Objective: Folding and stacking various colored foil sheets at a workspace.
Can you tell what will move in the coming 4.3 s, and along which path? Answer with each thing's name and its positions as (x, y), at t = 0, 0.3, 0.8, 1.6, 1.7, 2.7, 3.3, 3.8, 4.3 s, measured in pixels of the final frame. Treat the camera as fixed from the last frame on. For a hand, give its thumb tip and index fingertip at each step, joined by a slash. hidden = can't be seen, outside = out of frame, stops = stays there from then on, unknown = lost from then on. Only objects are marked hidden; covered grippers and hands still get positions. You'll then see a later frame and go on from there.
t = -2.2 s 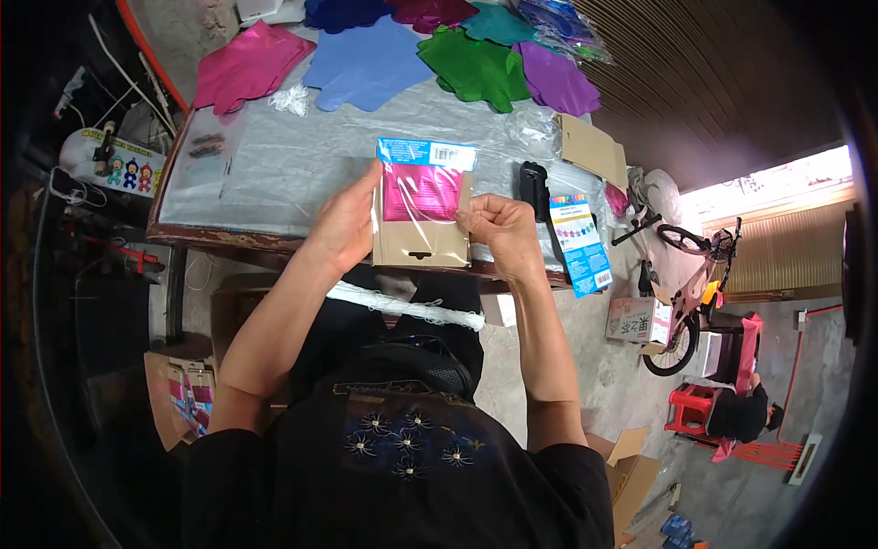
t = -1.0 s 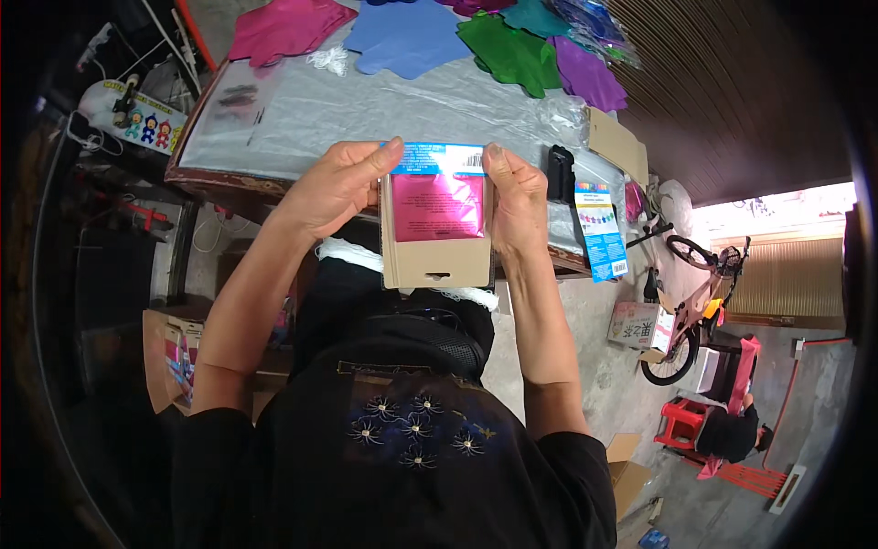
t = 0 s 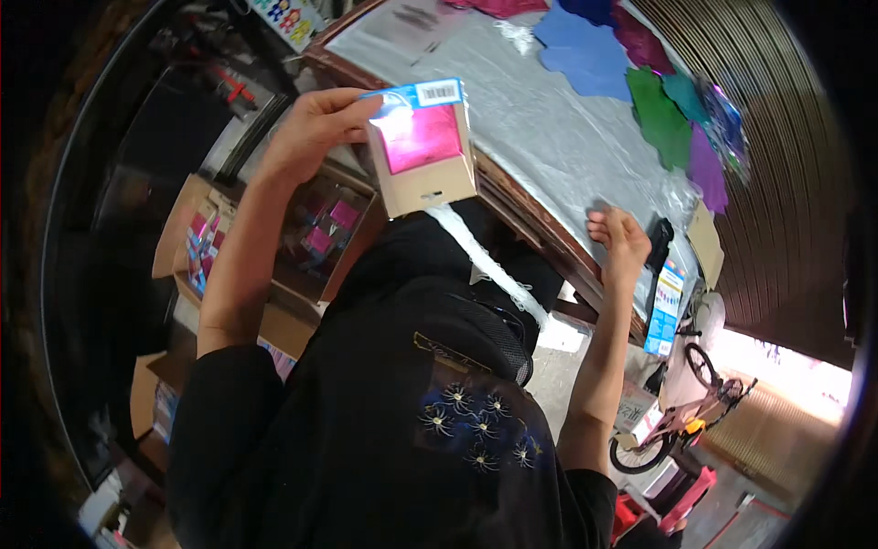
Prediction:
packaged pink foil with cardboard backing: (421, 147) (304, 163) hidden hidden hidden hidden hidden hidden hidden
blue and white printed card: (665, 310) (665, 310) (665, 310) (668, 308) (640, 277) (611, 253) (625, 271) (662, 320) (671, 316)
left hand: (370, 99)/(381, 107) (265, 187)/(269, 193) (313, 251)/(319, 247) (557, 257)/(565, 252) (598, 292)/(600, 294) (587, 263)/(588, 267) (601, 279)/(599, 284) (602, 308)/(600, 313) (556, 294)/(556, 296)
right hand: (609, 211)/(600, 209) (615, 215)/(607, 213) (613, 224)/(603, 225) (645, 352)/(662, 340) (623, 343)/(644, 327) (638, 306)/(663, 323) (654, 345)/(652, 344) (660, 360)/(651, 357) (667, 364)/(659, 364)

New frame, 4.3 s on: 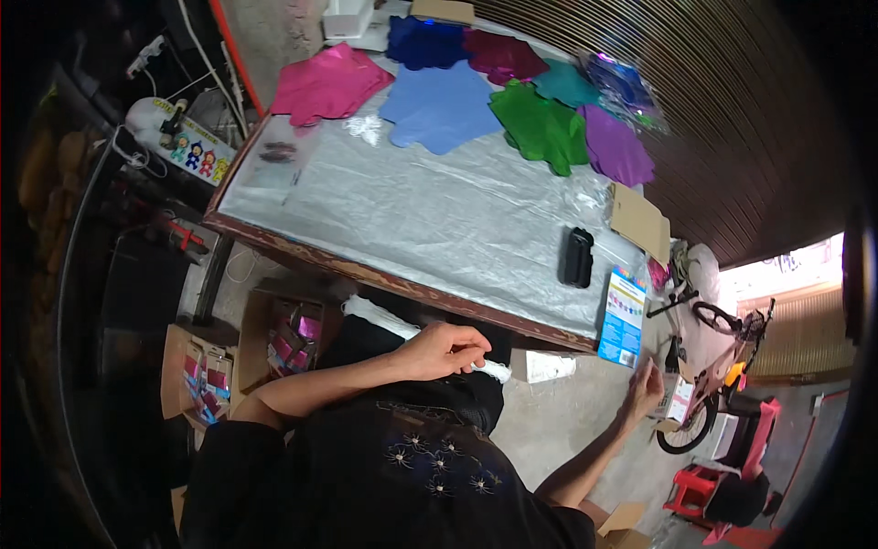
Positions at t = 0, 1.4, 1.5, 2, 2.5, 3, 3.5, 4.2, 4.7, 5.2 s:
pink foil sheet: (329, 84) (329, 84) (329, 84) (329, 84) (338, 72) (333, 71) (323, 66) (329, 65) (257, 75) (234, 82)
left hand: (481, 353)/(486, 352) (335, 330)/(341, 323) (329, 280)/(332, 274) (335, 121)/(338, 110) (341, 109)/(332, 104) (341, 112)/(335, 110) (314, 81)/(316, 79) (320, 102)/(324, 83) (206, 105)/(211, 108) (221, 93)/(223, 93)
right hand: (648, 358)/(639, 362) (513, 366)/(519, 351) (512, 358)/(515, 345) (506, 344)/(507, 334) (487, 279)/(484, 268) (366, 124)/(351, 106) (344, 109)/(347, 103) (351, 106)/(365, 91) (339, 114)/(359, 89) (369, 107)/(385, 92)

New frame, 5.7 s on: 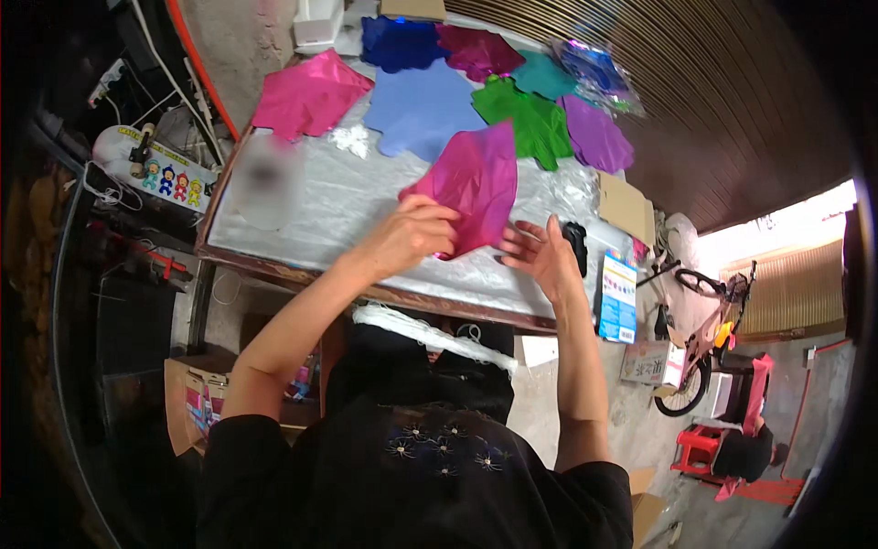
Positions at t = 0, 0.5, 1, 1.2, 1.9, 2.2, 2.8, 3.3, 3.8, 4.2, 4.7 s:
pink foil sheet: (469, 187) (461, 235) stops
light blue foil sheet: (423, 108) (423, 108) (423, 108) (423, 108) (423, 108) (424, 97) (423, 100) (423, 91) (356, 99) (331, 103) (539, 166)
left hand: (435, 243)/(446, 245) (400, 253)/(420, 255) (317, 140)/(323, 127) (312, 133)/(309, 118) (411, 162)/(419, 152) (414, 139)/(406, 138) (416, 138)/(408, 140) (418, 125)/(419, 119) (294, 87)/(290, 79) (300, 72)/(300, 66) (501, 151)/(508, 136)
right hand: (548, 216)/(514, 223) (492, 246)/(507, 213) unknown

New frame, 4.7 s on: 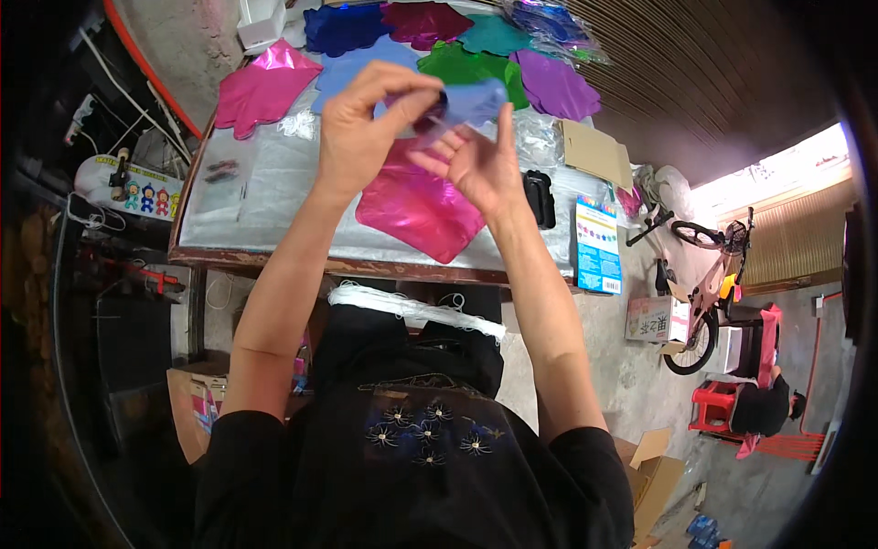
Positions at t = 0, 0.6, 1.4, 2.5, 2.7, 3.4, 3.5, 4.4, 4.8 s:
pink foil sheet: (423, 203) (423, 203) (423, 203) (345, 212) (390, 257) stops
light blue foil sheet: (460, 106) (449, 201) (419, 195) (410, 199) (402, 200) (402, 230) stops
left hand: (416, 99)/(420, 82) (341, 196)/(350, 181) (346, 171)/(338, 156) (341, 182)/(338, 162) (348, 161)/(347, 141) (489, 133)/(492, 128) (487, 130)/(491, 126) (479, 107)/(478, 97) (480, 95)/(475, 92)
right hand: (504, 108)/(437, 115) (491, 198)/(492, 194) (464, 192)/(477, 210) (426, 231)/(446, 190) (420, 239)/(434, 199) (518, 242)/(527, 204) (520, 234)/(528, 196) (497, 150)/(501, 117) (486, 138)/(490, 105)

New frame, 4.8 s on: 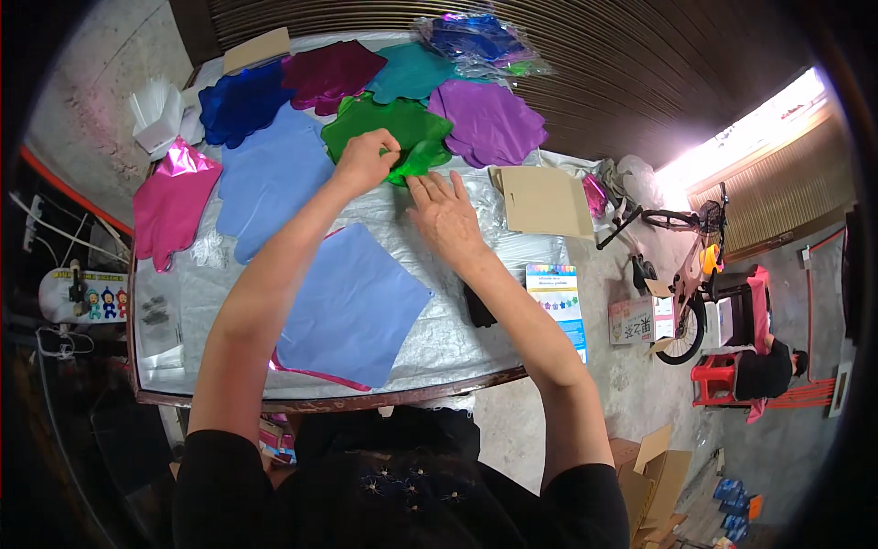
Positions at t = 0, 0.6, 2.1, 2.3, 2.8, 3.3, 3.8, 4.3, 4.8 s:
green foil sheet: (388, 135) (390, 138) (375, 274) (370, 287) (367, 286) (357, 293) (354, 291) (351, 301) (357, 306)
left hand: (399, 157)/(395, 153) (402, 157)/(393, 158) (305, 312)/(314, 317) (269, 308)/(271, 301) (259, 296)/(252, 288) (258, 288)/(246, 275) (271, 328)/(255, 308) (310, 369)/(305, 345) (298, 364)/(277, 320)
right hand: (413, 211)/(410, 172) (423, 192)/(424, 170) (445, 227)/(422, 230) (415, 285)/(414, 276) (411, 289)/(411, 282) (401, 294)/(400, 288) (396, 291)/(395, 286) (433, 302)/(453, 270) (411, 325)/(413, 265)

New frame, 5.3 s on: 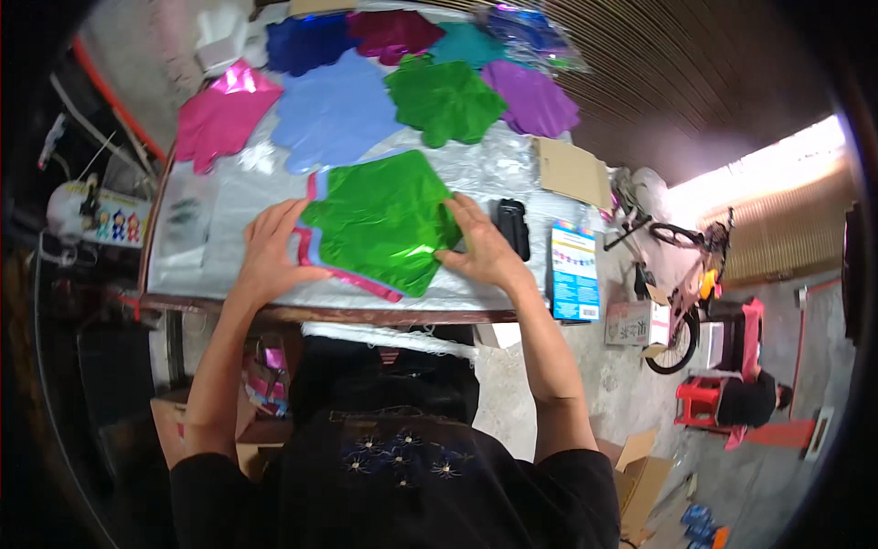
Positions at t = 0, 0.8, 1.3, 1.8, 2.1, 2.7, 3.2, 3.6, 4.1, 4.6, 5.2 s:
purple foil sheet: (532, 99) (532, 99) (535, 102) (532, 100) (543, 92) outside (474, 99) (410, 217) (405, 214) (400, 221) (401, 225)
left hand: (325, 278)/(305, 201) (534, 131)/(534, 131) (535, 121)/(526, 116) (534, 115)/(526, 113) (558, 81)/(554, 78) outside (431, 105)/(454, 101) (349, 228)/(369, 214) (310, 236)/(313, 191) stops
right hand: (443, 253)/(453, 201) (577, 245)/(583, 212) (583, 213)/(586, 183) (548, 138)/(543, 122) (519, 123)/(525, 111) (521, 120)/(530, 109) (553, 102)/(507, 117) (461, 205)/(454, 213) (449, 236)/(449, 233) (442, 246)/(441, 241) (472, 255)/(476, 201)

